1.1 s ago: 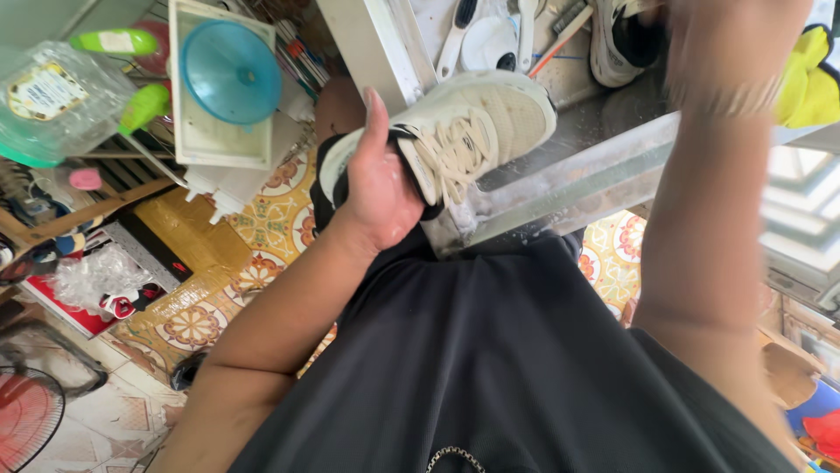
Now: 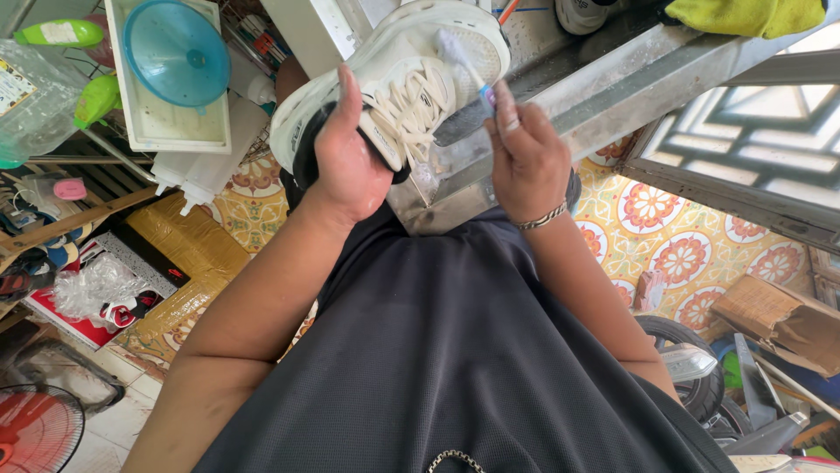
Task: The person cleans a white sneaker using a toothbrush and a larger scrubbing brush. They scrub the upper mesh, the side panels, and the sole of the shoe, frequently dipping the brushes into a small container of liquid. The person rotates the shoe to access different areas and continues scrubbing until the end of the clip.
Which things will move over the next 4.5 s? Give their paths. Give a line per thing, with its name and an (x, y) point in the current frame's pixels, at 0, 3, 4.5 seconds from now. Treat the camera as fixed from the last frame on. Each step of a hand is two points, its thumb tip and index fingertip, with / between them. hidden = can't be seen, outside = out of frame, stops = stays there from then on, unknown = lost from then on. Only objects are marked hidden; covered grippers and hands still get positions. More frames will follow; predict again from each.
white Skechers sneaker: (391, 92) (333, 62) (433, 132)
blue and white toothbrush: (483, 89) hidden (518, 150)
left hand: (341, 73)/(406, 50) (388, 103)/(391, 72) (422, 151)/(458, 128)
right hand: (494, 124)/(497, 88) outside (535, 175)/(536, 148)

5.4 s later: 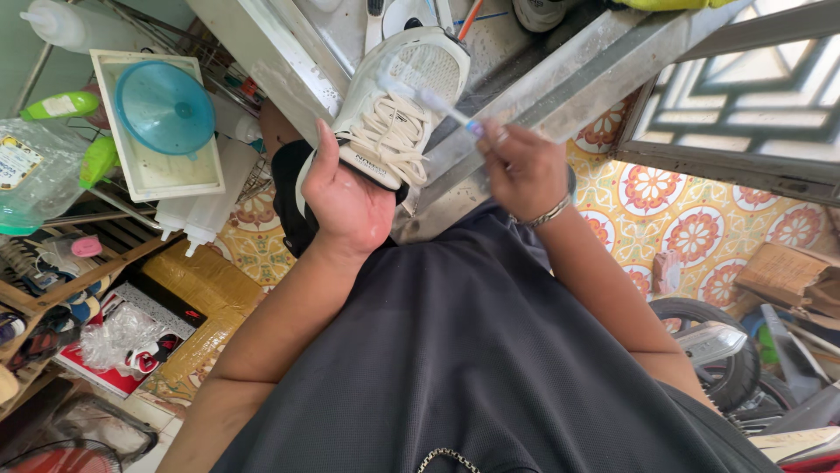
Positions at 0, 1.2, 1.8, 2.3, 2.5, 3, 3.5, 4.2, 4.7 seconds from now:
white Skechers sneaker: (391, 116) (296, 93) (293, 94) (309, 112) (307, 99) (341, 103) (345, 100) (336, 96) (326, 87)
blue and white toothbrush: (466, 122) hidden hidden hidden outside (432, 93) (441, 76) (447, 77) (413, 99)
left hand: (319, 125)/(372, 92) (287, 72)/(313, 60) (286, 73)/(311, 60) (286, 78)/(324, 65) (278, 72)/(323, 55) (292, 81)/(334, 54) (285, 76)/(332, 53) (269, 73)/(326, 47) (244, 72)/(302, 34)

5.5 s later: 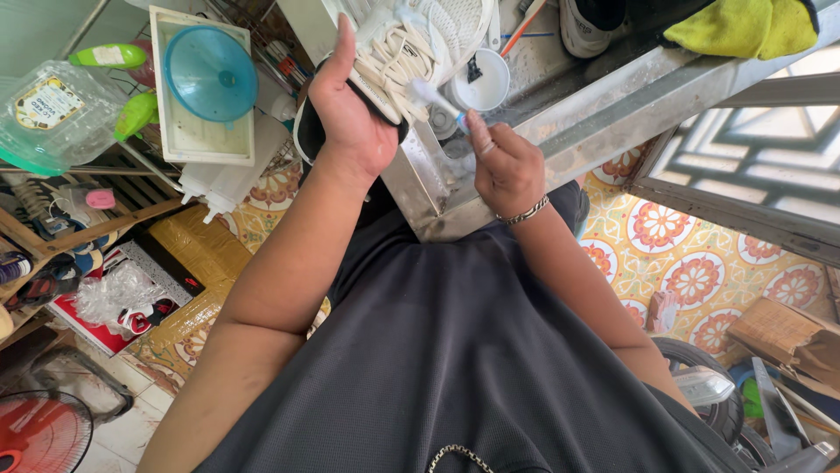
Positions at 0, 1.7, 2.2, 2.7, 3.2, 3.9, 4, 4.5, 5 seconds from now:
white Skechers sneaker: (398, 63) (323, 19) (309, 11) (300, 6) (314, 22) (423, 99) (426, 101) stops
blue and white toothbrush: (457, 116) outside hidden hidden hidden (475, 141) (482, 138) (520, 148) (497, 158)
left hand: (335, 27)/(385, 6) outside outside outside outside (322, 83)/(426, 51) (325, 85)/(431, 57) (417, 145)/(433, 86) (446, 135)/(453, 95)
right hand: (484, 140)/(470, 109) outside unknown

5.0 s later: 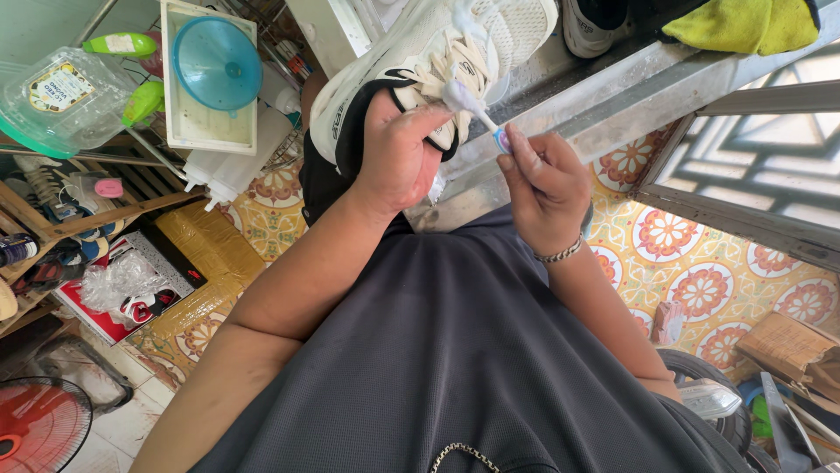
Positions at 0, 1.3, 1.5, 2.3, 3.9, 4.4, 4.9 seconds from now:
white Skechers sneaker: (430, 68) (447, 80) (447, 79) (445, 78) (364, 54) (369, 63) (382, 56)
blue and white toothbrush: (497, 131) (541, 100) (524, 110) (524, 110) outside hidden hidden
left hand: (445, 105)/(453, 64) (439, 113)/(450, 63) (426, 84)/(451, 52) (310, 77)/(420, 39) (266, 42)/(355, 27) (336, 109)/(362, 64) (364, 93)/(370, 48)
right hand: (504, 159)/(510, 134) (542, 132)/(548, 102) (531, 143)/(533, 113) (540, 141)/(541, 115) outside unknown

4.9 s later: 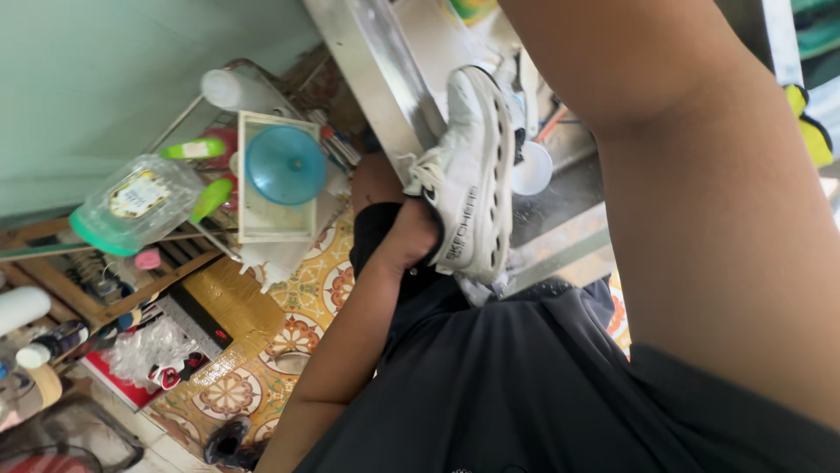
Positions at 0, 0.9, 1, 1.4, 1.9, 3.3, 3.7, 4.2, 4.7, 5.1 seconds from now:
white Skechers sneaker: (470, 177) (471, 169) (466, 166) (462, 168) (464, 173) (565, 245) (567, 249) (565, 249) (556, 225) (502, 190)
blue and white toothbrush: hidden (566, 163) (570, 167) hidden hidden (639, 238) (599, 281) (609, 271) (599, 276) (612, 177)
small translucent plastic cup: (529, 168) (561, 157) (559, 164) (553, 164) (549, 167) hidden hidden hidden (630, 209) (630, 209)
left hand: (454, 208)/(458, 169) (444, 181)/(454, 160) (434, 175)/(449, 158) (427, 167)/(446, 157) (438, 167)/(453, 159) (553, 265)/(559, 233) (549, 260)/(559, 230) (551, 263)/(563, 232) (545, 245)/(559, 214) (511, 215)/(515, 187)
right hand: (569, 38)/(580, 31) (563, 194)/(574, 186) (575, 190)/(576, 185) (577, 173)/(579, 175) (571, 181)/(570, 179) (636, 256)/(639, 252) (613, 286)/(609, 271) (617, 277)/(617, 261) (617, 279)/(615, 265) (623, 189)/(628, 186)

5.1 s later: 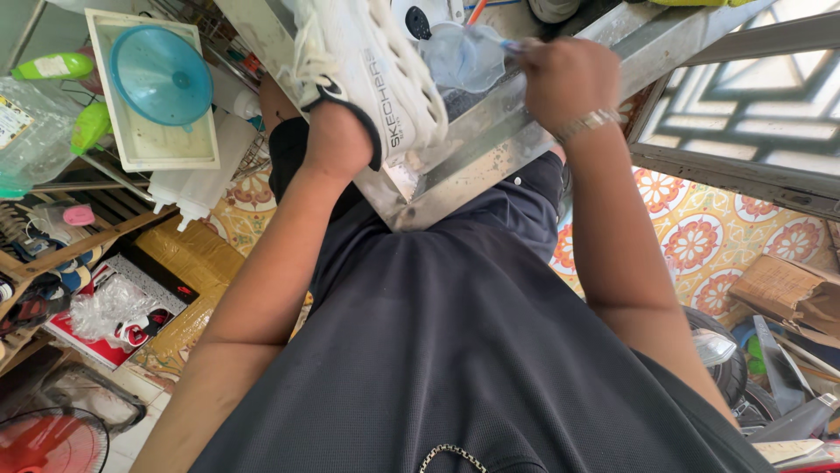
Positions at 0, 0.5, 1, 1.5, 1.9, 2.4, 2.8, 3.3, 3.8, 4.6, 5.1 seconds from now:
white Skechers sneaker: (367, 72) (352, 55) (336, 44) (333, 30) (362, 26) (390, 35) (399, 31) (411, 31) (422, 31) (333, 63) (346, 71)
blue and white toothbrush: (509, 46) (504, 47) (499, 47) (495, 47) (483, 126) (511, 115) (488, 137) (510, 129) (460, 131) outside hidden
left hand: (388, 107)/(383, 68) (382, 107)/(361, 67) (390, 104)/(374, 63) (388, 99)/(369, 55) (402, 66)/(387, 37) (425, 70)/(409, 44) (413, 48)/(401, 28) (404, 39)/(398, 16) (402, 62)/(404, 51) (308, 74)/(341, 50) (338, 82)/(363, 62)
right hand: (523, 61)/(531, 57) (520, 53)/(537, 55) (480, 65)/(481, 58) (501, 57)/(515, 56) (505, 144)/(506, 133) (525, 145)/(527, 148) (512, 158)/(513, 135) (519, 142)/(520, 127) (483, 146)/(483, 126) (527, 30)/(543, 41) (480, 62)/(486, 55)

